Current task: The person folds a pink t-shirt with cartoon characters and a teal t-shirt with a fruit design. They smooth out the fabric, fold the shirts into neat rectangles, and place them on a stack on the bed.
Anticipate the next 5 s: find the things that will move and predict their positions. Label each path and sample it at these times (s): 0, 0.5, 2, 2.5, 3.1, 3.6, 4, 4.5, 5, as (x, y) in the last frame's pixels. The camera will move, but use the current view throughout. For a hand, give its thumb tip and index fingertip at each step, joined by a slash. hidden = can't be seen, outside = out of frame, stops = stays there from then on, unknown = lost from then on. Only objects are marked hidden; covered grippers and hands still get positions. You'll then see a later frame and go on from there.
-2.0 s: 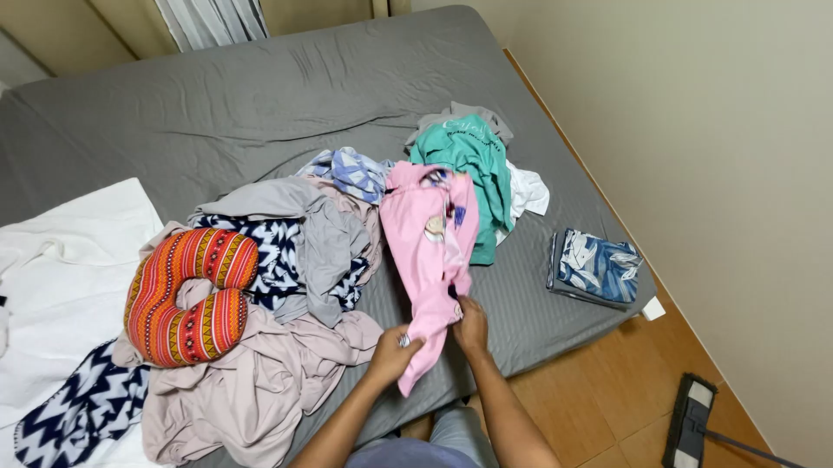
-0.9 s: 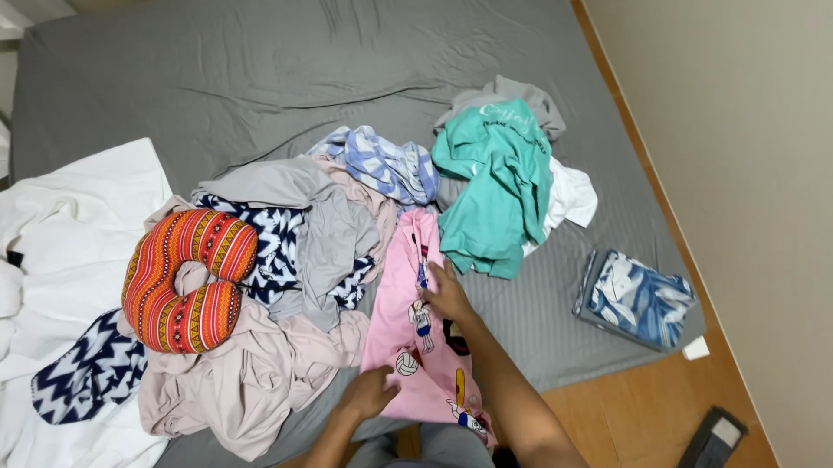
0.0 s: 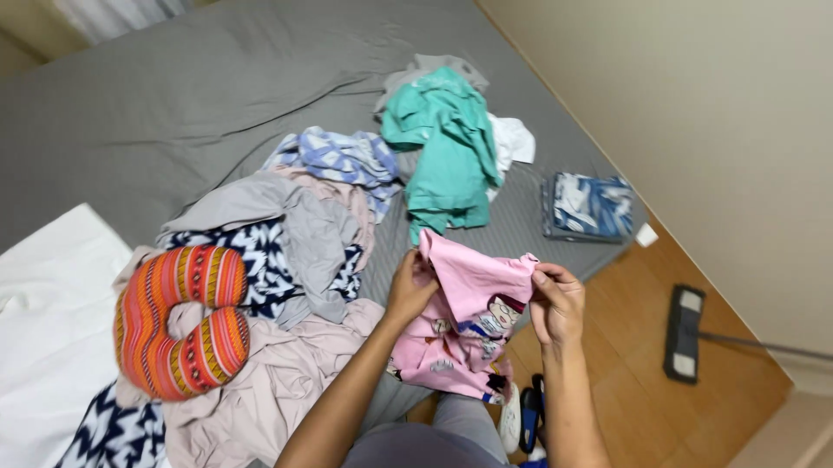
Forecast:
pink cartoon-print cloth: (462, 309) (579, 384) (579, 287) (690, 181) (472, 283) (459, 337) (447, 312) (441, 294) (448, 282)
left hand: (440, 277)/(426, 249) (497, 311)/(506, 291) (430, 117)/(434, 127) outside/(312, 18) (373, 390)/(373, 391) (380, 467)/(370, 467) (381, 360)/(377, 359) (364, 234)/(354, 234) (373, 228)/(370, 230)
right hand: (538, 276)/(540, 268) (783, 397)/(806, 403) (810, 251)/(818, 240) outside (590, 397)/(587, 390) (567, 455)/(570, 453) (545, 403)/(545, 394) (512, 232)/(518, 226) (515, 223)/(517, 222)

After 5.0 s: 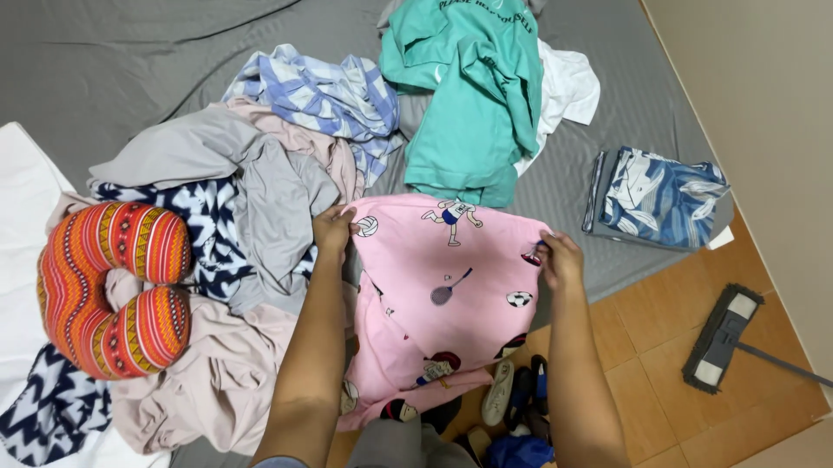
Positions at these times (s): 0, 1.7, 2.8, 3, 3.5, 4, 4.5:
pink cartoon-print cloth: (440, 296) (732, 306) (420, 334) (419, 347) (400, 309) (411, 243) (410, 243)

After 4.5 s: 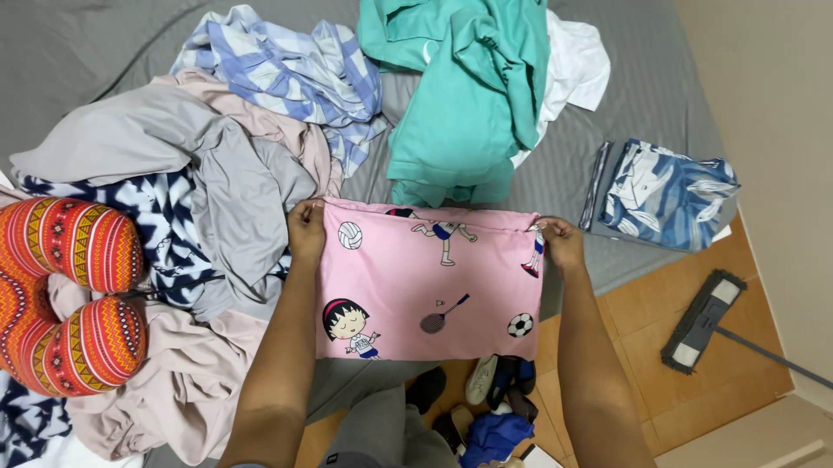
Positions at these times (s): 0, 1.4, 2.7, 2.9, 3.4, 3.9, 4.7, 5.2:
pink cartoon-print cloth: (429, 282) (431, 280) outside outside outside outside (471, 287) (448, 272)
left hand: (320, 202)/(322, 202) (315, 200)/(318, 203) outside outside outside (242, 413)/(259, 387) (312, 318)/(315, 306) (319, 307)/(321, 303)
right hand: (539, 224)/(536, 220) (553, 216)/(553, 213) outside outside outside outside (581, 380)/(582, 370) (517, 372)/(517, 363)

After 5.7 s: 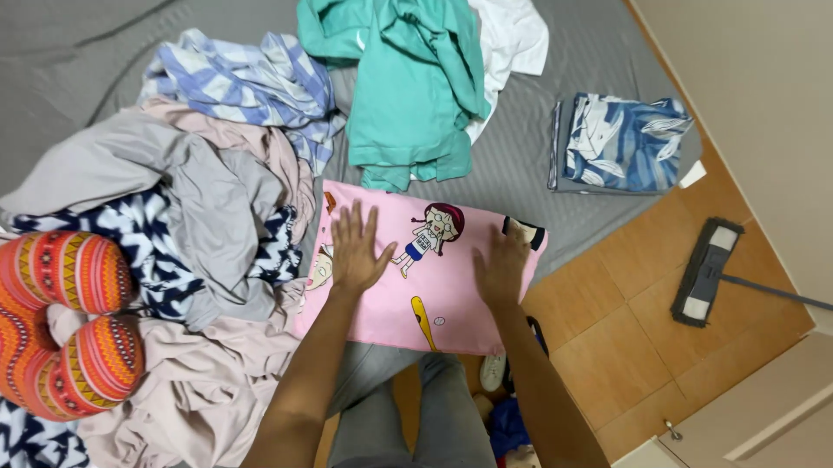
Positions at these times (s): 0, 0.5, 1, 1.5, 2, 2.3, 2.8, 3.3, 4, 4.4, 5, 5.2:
pink cartoon-print cloth: (419, 270) (407, 262) (412, 258) (424, 269) (427, 265) (435, 262) (425, 275) (360, 262) (348, 245) (344, 248) (371, 264) (399, 265)
left hand: (392, 243)/(367, 207) (367, 222)/(345, 191) (351, 242)/(320, 220) (466, 356)/(461, 351) (490, 332)/(479, 329) (494, 343)/(486, 334) (460, 380)/(464, 380) (357, 349)/(361, 343) (298, 316)/(303, 314) (292, 305)/(286, 305) (312, 307)/(311, 293) (325, 294)/(300, 264)
right hand: (476, 251)/(496, 227) (481, 229)/(496, 206) (523, 245)/(544, 230) (537, 243)/(554, 229) (536, 231)/(535, 228) (544, 228)/(546, 225) (548, 241)/(558, 231) (429, 215)/(422, 198) (319, 172)/(331, 173) (302, 179)/(314, 164) (420, 196)/(422, 179) (493, 220)/(492, 202)

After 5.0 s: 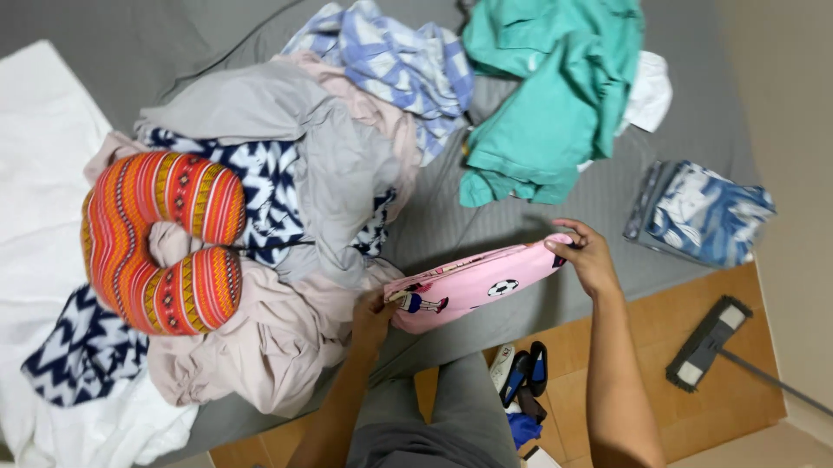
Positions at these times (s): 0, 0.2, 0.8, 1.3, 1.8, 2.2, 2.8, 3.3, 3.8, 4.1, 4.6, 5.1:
pink cartoon-print cloth: (471, 283) (506, 297) (555, 314) (522, 308) (514, 299) (518, 294) (513, 306) (514, 314) outside outside (573, 347) (534, 346)
left hand: (397, 302)/(397, 288) (424, 299)/(409, 264) (457, 330)/(468, 317) (496, 309)/(490, 276) (488, 283)/(478, 251) (486, 292)/(471, 257) (487, 277)/(456, 247) (575, 331)/(589, 284) (645, 439)/(670, 422) (657, 369)/(656, 362) (497, 390)/(498, 379) (463, 379)/(464, 371)
right hand: (547, 243)/(550, 226) (609, 288)/(610, 269) (626, 390)/(635, 376) (523, 318)/(540, 302) (551, 282)/(568, 265) (575, 291)/(601, 279) (552, 338)/(571, 337) (556, 383)/(558, 374) outside outside (595, 447)/(596, 432) (542, 433)/(544, 421)

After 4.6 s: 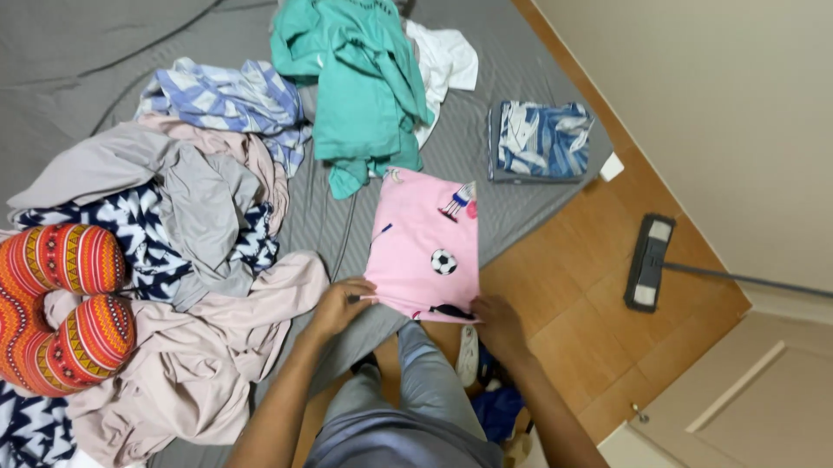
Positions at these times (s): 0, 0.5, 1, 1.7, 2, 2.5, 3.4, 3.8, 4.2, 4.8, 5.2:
pink cartoon-print cloth: (426, 244) (419, 268) (426, 234) (422, 233) (420, 221) (417, 236) (446, 264) (561, 161) (553, 133) (544, 134) (547, 128)
left hand: (375, 303)/(376, 296) (365, 318)/(365, 312) (387, 212)/(387, 212) (380, 209)/(378, 214) (402, 211)/(391, 196) (411, 229)/(397, 205) (404, 247)/(399, 241) (504, 158)/(501, 159) (538, 143)/(510, 112) (542, 159)/(524, 110) (538, 157)/(519, 107)
right hand: (478, 323)/(474, 308) (454, 341)/(451, 330) (468, 251)/(474, 251) (458, 222)/(466, 227) (441, 227)/(457, 214) (430, 234)/(441, 216) (486, 272)/(485, 266) (605, 177)/(605, 172) (574, 145)/(597, 130) (538, 143)/(562, 112) (542, 136)/(564, 104)

